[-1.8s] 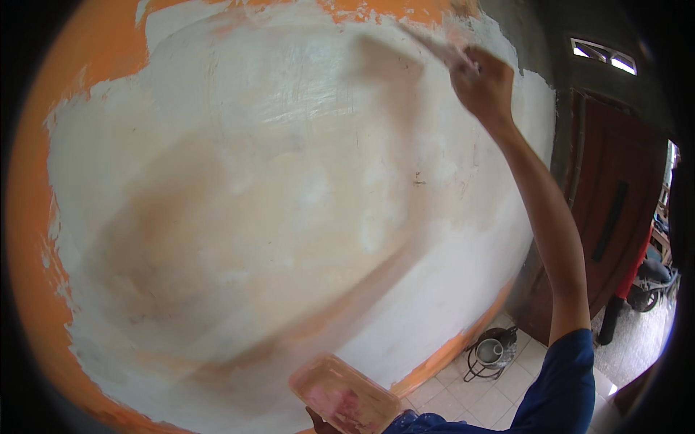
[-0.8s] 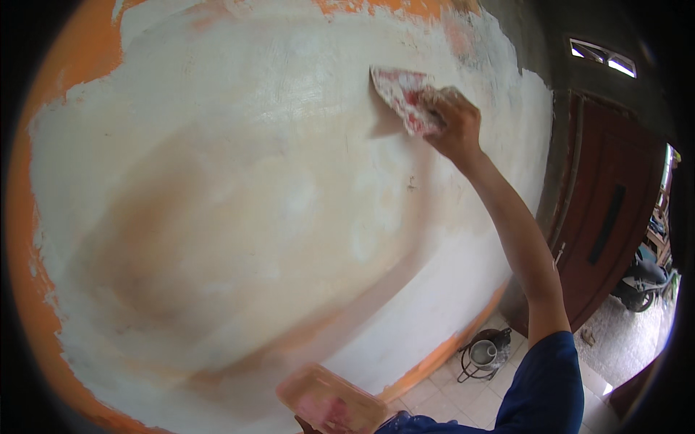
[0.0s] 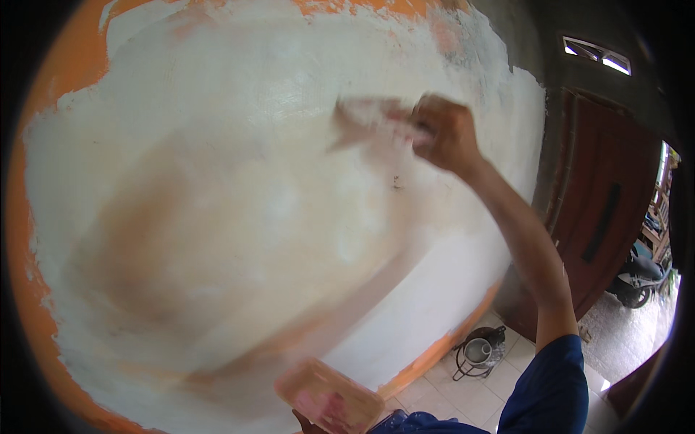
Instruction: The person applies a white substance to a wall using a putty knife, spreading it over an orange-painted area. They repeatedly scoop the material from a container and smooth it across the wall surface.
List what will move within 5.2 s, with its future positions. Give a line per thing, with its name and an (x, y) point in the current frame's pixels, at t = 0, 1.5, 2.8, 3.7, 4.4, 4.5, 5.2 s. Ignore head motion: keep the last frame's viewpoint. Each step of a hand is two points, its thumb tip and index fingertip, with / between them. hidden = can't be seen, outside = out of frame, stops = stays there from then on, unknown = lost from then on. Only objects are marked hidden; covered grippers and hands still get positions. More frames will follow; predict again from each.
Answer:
red plastic putty knife: (384, 119) (418, 136) (426, 113) outside (197, 10) (205, 97) (192, 159)
pink rectangular plastic putty container: (329, 399) (329, 398) (348, 393) (327, 396) (315, 407) stops
left hand: (295, 410)/(312, 391) (293, 409)/(311, 391) (310, 404)/(325, 387) (290, 408)/(309, 391) (278, 417)/(296, 399) (274, 419)/(293, 401) (276, 416)/(298, 399)
right hand: (418, 131)/(408, 117) (439, 134)/(440, 124) (441, 111)/(438, 97) outside (235, 18)/(239, 5) (239, 101)/(228, 81) (231, 155)/(213, 143)

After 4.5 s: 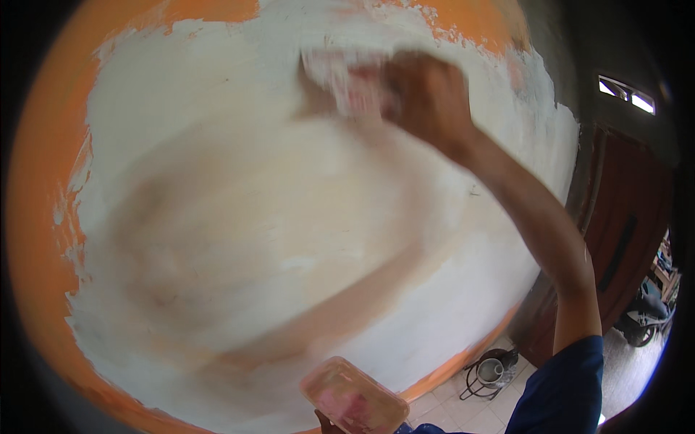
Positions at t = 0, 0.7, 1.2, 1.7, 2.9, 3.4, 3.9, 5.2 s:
red plastic putty knife: (353, 82) (335, 133) (327, 23) (360, 27) (274, 211) (292, 236) (314, 194) (319, 279)
pink rectangular plastic putty container: (354, 398) (356, 398) (359, 401) (353, 406) (336, 405) (331, 412) stops
left hand: (317, 409)/(336, 391) (319, 406)/(341, 390) (321, 406)/(342, 390) (316, 412)/(336, 396) (303, 416)/(321, 399) (292, 425)/(305, 403) (297, 424)/(309, 404) (299, 420)/(309, 401)
right hand: (384, 96)/(382, 77) (375, 138)/(365, 123) (362, 33)/(368, 22) (371, 51)/(368, 38) (302, 199)/(291, 172) (315, 252)/(306, 243) (345, 218)/(343, 204) (362, 288)/(345, 270)

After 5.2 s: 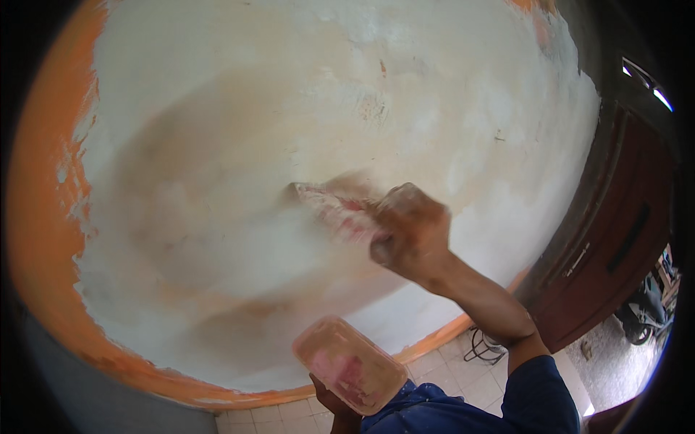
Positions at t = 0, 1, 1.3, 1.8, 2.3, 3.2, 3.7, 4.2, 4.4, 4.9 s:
red plastic putty knife: (345, 210) (336, 111) (343, 208) (354, 211) (388, 150) (471, 124) (352, 232) (349, 170) (359, 204) (353, 205)
right hand: (392, 222)/(375, 200) (371, 153)/(353, 134) (390, 214)/(383, 204) (387, 233)/(377, 207) (400, 175)/(398, 148) (459, 133)/(457, 111) (379, 240)/(372, 225) (374, 215)/(366, 202) (396, 227)/(381, 193) (376, 226)/(361, 196)

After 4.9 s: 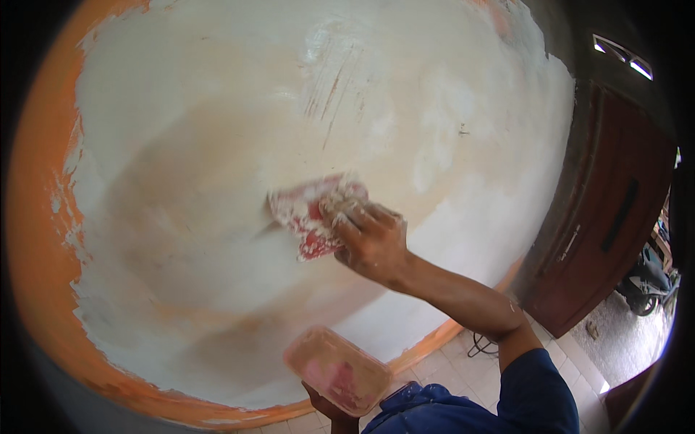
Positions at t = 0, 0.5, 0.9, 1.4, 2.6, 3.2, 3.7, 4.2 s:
red plastic putty knife: (316, 214) (316, 182) (369, 39) (386, 71) (372, 25) (360, 74) (377, 41) (388, 21)
pink rectangular plastic putty container: (338, 371) (331, 377) (331, 376) (330, 376) (319, 383) (317, 384) (315, 384) (323, 377)
left hand: (305, 380)/(315, 358) (301, 387)/(308, 368) (300, 388)/(303, 368) (300, 387)/(307, 368) (290, 397)/(302, 378) unknown
right hand: (341, 232)/(321, 204) (337, 224)/(324, 197) (411, 80)/(385, 40) (422, 103)/(391, 57) (403, 71)/(390, 45) (388, 123)/(374, 82) (408, 86)/(393, 49) (433, 53)/(405, 13)

